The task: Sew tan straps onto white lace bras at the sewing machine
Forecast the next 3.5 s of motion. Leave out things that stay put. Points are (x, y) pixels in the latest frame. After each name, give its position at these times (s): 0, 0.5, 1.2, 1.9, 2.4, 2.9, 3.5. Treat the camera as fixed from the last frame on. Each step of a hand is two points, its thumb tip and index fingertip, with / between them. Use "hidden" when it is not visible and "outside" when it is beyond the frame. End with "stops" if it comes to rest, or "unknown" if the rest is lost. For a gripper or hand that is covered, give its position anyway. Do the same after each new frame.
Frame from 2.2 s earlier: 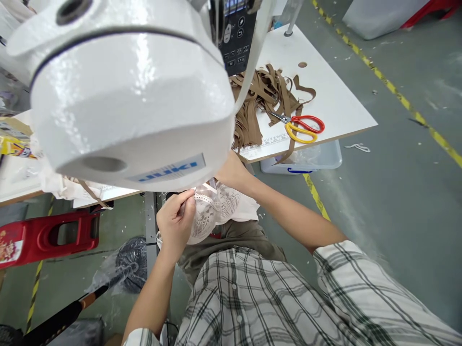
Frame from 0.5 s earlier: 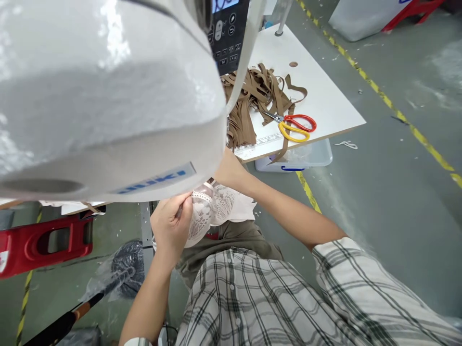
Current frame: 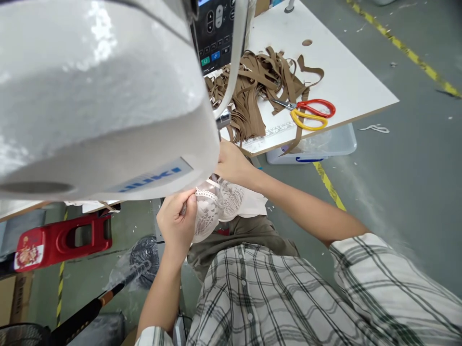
white lace bra: (219, 204) (219, 205) (211, 218) (191, 247) (212, 265) (209, 265) (218, 251)
tan strap: hidden hidden (229, 205) (216, 260) (201, 227) (197, 233) (223, 222)
left hand: (190, 196)/(195, 190) (189, 196)/(194, 190) (199, 214)/(187, 223) (187, 239)/(188, 242) (204, 250)/(208, 225) (201, 250)/(202, 230) (180, 258)/(182, 257)

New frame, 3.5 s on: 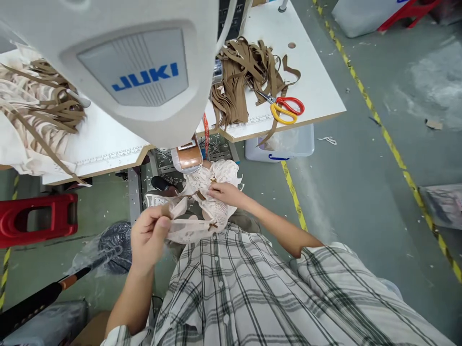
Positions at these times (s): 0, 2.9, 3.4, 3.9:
white lace bra: (195, 217) hidden hidden (264, 209)
tan strap: (201, 196) hidden hidden (276, 178)

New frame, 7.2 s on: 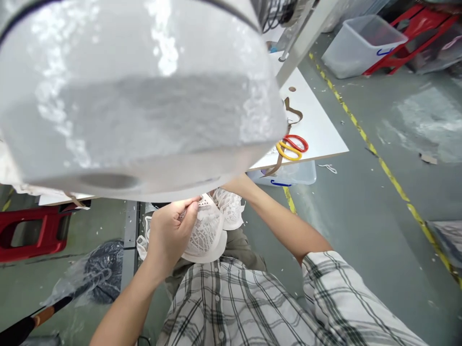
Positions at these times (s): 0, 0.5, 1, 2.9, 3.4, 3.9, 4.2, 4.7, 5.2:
white lace bra: (213, 221) (211, 220) (209, 219) (216, 213) (220, 212) (221, 213) (211, 214) (207, 217) (205, 219)
left hand: (194, 204)/(199, 198) (188, 207)/(195, 201) (181, 210)/(188, 203) (207, 214)/(201, 194) (208, 215)/(201, 193) (206, 218)/(199, 198) (191, 209)/(182, 194) (190, 207)/(181, 199) (185, 207)/(175, 198)

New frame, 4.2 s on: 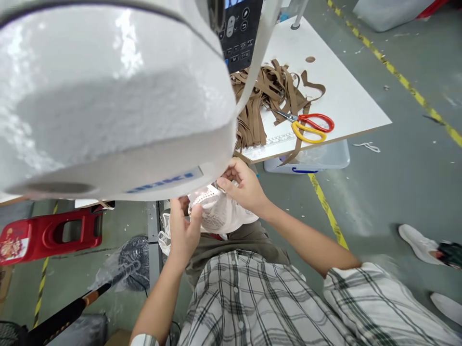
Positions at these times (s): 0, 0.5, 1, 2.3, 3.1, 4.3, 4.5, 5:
white lace bra: (219, 209) (214, 211) (212, 211) (244, 216) (254, 250) (229, 208) (235, 202) (235, 202)
white lace bra: (165, 235) (165, 235) (165, 235) (165, 235) hidden (174, 241) (171, 247) (239, 296)
tan strap: (219, 185) hidden hidden (240, 247) (210, 219) hidden hidden hidden
left hand: (199, 205)/(190, 190) (198, 203)/(190, 195) (192, 203)/(183, 195) (225, 262)/(219, 275) (193, 236)/(199, 222) (166, 243)/(171, 245) (165, 248)/(170, 257) (212, 241)/(213, 242)
right hand: (217, 179)/(220, 173) (210, 196)/(219, 185) (208, 198)/(217, 185) (277, 224)/(269, 228) (257, 255)/(256, 259) (244, 218)/(241, 209) (212, 241)/(208, 226) (228, 287)/(216, 274)

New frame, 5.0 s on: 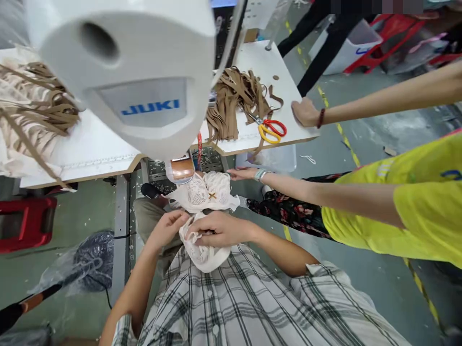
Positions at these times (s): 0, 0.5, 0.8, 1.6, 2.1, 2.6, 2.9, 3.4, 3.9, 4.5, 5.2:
white lace bra: (204, 245) (220, 239) (232, 238) (221, 224) (220, 219) (221, 221) (208, 219) (222, 212) (234, 205) (254, 197) (252, 203)
tan strap: hidden hidden hidden (217, 133) (214, 181) (213, 187) (231, 157) (215, 196) (234, 168) (247, 177) (253, 167)
left hand: (185, 214)/(185, 218) (197, 216)/(196, 221) (203, 208)/(200, 215) (205, 208)/(203, 213) (208, 214)/(206, 194) (204, 215)/(204, 231) (184, 205)/(186, 199) (216, 213)/(213, 227) (215, 192)/(215, 188) (239, 180)/(241, 168) (241, 189)/(248, 176)
right hand: (196, 245)/(186, 240) (217, 244)/(204, 237) (230, 221)/(216, 207) (213, 120)/(216, 127) (215, 184)/(209, 181) (226, 155)/(222, 154) (232, 161)/(228, 163) (224, 165)/(223, 171) (245, 160)/(235, 167) (254, 175)/(243, 178) (260, 165)/(249, 168)

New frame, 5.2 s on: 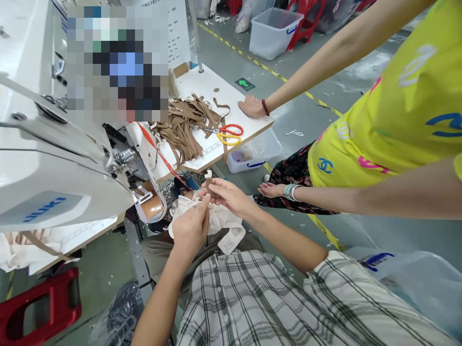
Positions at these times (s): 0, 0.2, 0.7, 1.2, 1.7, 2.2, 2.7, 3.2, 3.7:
white lace bra: (215, 221) (213, 221) (205, 233) (189, 240) (188, 243) (191, 227) (176, 249) (166, 248) (161, 220)
tan strap: (206, 187) (206, 189) (205, 198) (191, 235) (183, 217) (172, 212) (177, 214) (161, 215) hidden
left hand: (204, 211)/(207, 196) (204, 212)/(205, 196) (191, 229)/(186, 221) (173, 232)/(182, 224) (180, 247)/(186, 259) (180, 230)/(168, 214) (173, 240)/(188, 250) (162, 224)/(177, 234) (142, 223)/(144, 212)
right hand: (207, 185)/(204, 189) (206, 188)/(205, 192) (209, 195)/(208, 199) (192, 233)/(196, 237) (186, 172)/(191, 176) (179, 200)/(185, 203) (180, 174)/(184, 181) (159, 209)/(160, 215) (143, 195)/(149, 195)

